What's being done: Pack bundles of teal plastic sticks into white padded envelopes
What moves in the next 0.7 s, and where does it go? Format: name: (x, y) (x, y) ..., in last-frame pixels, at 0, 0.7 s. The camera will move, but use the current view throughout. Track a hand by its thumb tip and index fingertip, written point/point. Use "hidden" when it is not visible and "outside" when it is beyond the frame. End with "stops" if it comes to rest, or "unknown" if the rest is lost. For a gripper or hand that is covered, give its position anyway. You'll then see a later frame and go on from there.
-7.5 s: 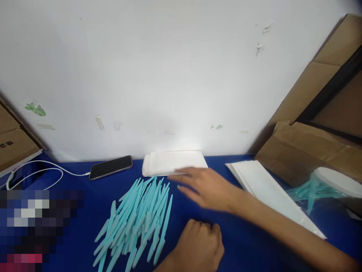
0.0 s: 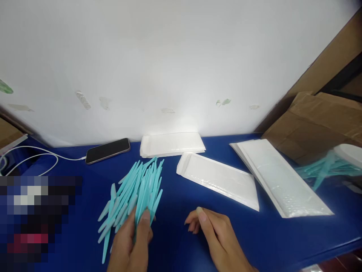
right hand: (198, 210)/(186, 226) (198, 217)/(188, 231)

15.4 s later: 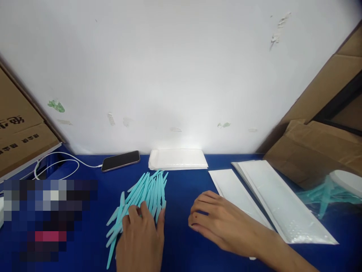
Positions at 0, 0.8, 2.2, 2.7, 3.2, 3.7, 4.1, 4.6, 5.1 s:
bundle of teal plastic sticks: hidden (181, 187) (202, 201) (189, 196) (194, 196) (195, 198) (189, 200) (194, 206) (196, 207)
left hand: (160, 208)/(146, 209) (184, 186)/(186, 193) (196, 207)/(200, 198) (197, 194)/(195, 204) (198, 197)/(196, 204) (201, 197)/(199, 202) (197, 192)/(201, 193) (201, 204)/(206, 200) (204, 206)/(202, 198)
right hand: (193, 225)/(191, 227) (209, 195)/(203, 188) (203, 205)/(209, 182) (211, 209)/(209, 184) (209, 206)/(213, 175) (212, 210)/(211, 178) (201, 191)/(194, 182) (202, 186)/(206, 200) (200, 188)/(205, 201)

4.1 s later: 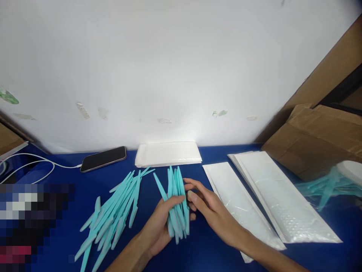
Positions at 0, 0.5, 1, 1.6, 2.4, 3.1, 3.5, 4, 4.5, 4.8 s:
bundle of teal plastic sticks: (176, 204) (183, 210) (185, 211) (184, 208) (183, 210) (185, 212) (186, 210) stops
left hand: (186, 194)/(191, 194) (191, 207)/(198, 200) (193, 209)/(193, 197) (192, 205)/(185, 193) (186, 214)/(200, 202) (195, 215)/(188, 194) (198, 208)/(196, 194) (185, 215)/(197, 194) (181, 218)/(183, 210) (187, 225)/(193, 216)
right hand: (190, 194)/(183, 182) (191, 188)/(196, 203) (188, 191)/(194, 204) (190, 189)/(192, 198) (192, 187)/(189, 197) (188, 197)/(184, 193) (190, 198)/(187, 196) (190, 194)/(188, 197) (190, 193)/(187, 196) (189, 196)/(188, 199)

